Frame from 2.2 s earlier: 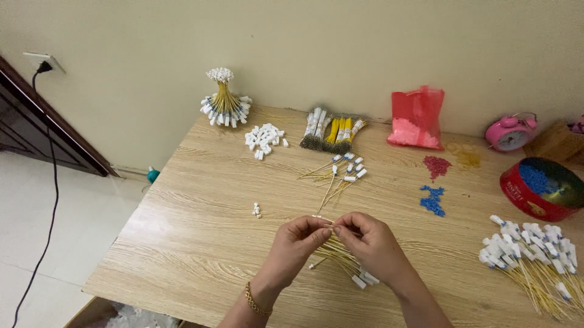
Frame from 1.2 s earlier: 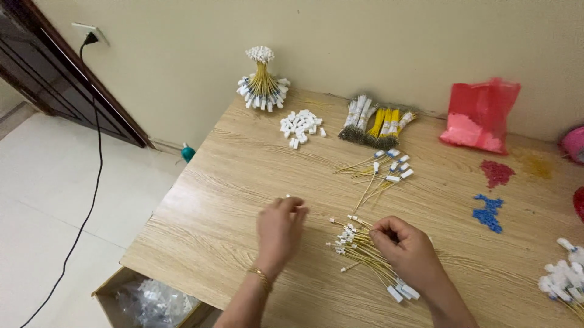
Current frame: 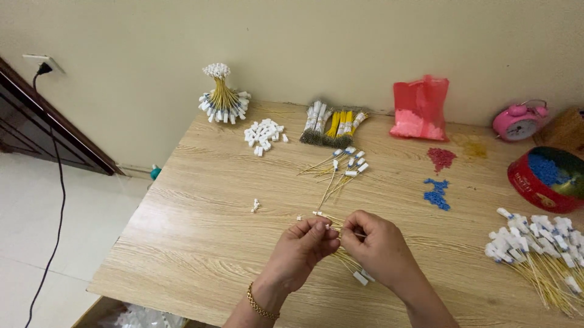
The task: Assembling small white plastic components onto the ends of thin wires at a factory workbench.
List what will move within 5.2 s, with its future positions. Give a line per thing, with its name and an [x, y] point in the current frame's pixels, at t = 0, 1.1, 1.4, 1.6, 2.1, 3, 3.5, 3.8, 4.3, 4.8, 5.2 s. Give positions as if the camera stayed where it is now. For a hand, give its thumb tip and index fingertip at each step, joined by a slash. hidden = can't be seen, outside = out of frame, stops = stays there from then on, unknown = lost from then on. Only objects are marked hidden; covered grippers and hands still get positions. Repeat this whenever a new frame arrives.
yellow wire with white connector: [352, 233] [354, 238] [353, 236] [352, 233] [344, 219] hidden hidden hidden hidden hidden hidden
yellow wire with white connector: [328, 184] [328, 184] [328, 184] [328, 184] [330, 181] [347, 207] [332, 221] [332, 221] [335, 223] [338, 215] [342, 215]
left hand: [318, 224]/[327, 224] [321, 229]/[330, 230] [326, 229]/[334, 232] [324, 228]/[329, 231] [306, 222]/[305, 216] [334, 215]/[330, 213] [324, 224]/[322, 224] [324, 227]/[323, 224] [320, 225]/[322, 225] [260, 209]/[252, 206] [282, 214]/[281, 214]
right hand: [345, 233]/[349, 234] [340, 238]/[347, 236] [339, 236]/[344, 237] [339, 234]/[343, 234] [346, 170]/[341, 161] [366, 213]/[361, 203] [332, 226]/[330, 219] [336, 224]/[337, 221] [336, 225]/[337, 225] [331, 220]/[335, 223] [334, 219]/[337, 224]

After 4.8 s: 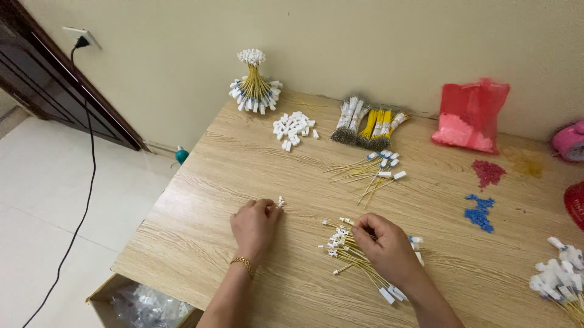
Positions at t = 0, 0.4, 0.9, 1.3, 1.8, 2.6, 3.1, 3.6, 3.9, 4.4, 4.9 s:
yellow wire with white connector: [363, 229] [369, 230] [372, 240] [374, 241] [374, 245] [377, 246] [374, 241] stops
left hand: [279, 209]/[270, 205] [302, 219]/[301, 218] [339, 234]/[347, 230] [340, 234]/[349, 228] [340, 236]/[349, 230] [345, 238]/[353, 233] [341, 236]/[348, 233] stops
right hand: [354, 231]/[358, 235] [358, 231]/[360, 237] [364, 239]/[364, 243] stops

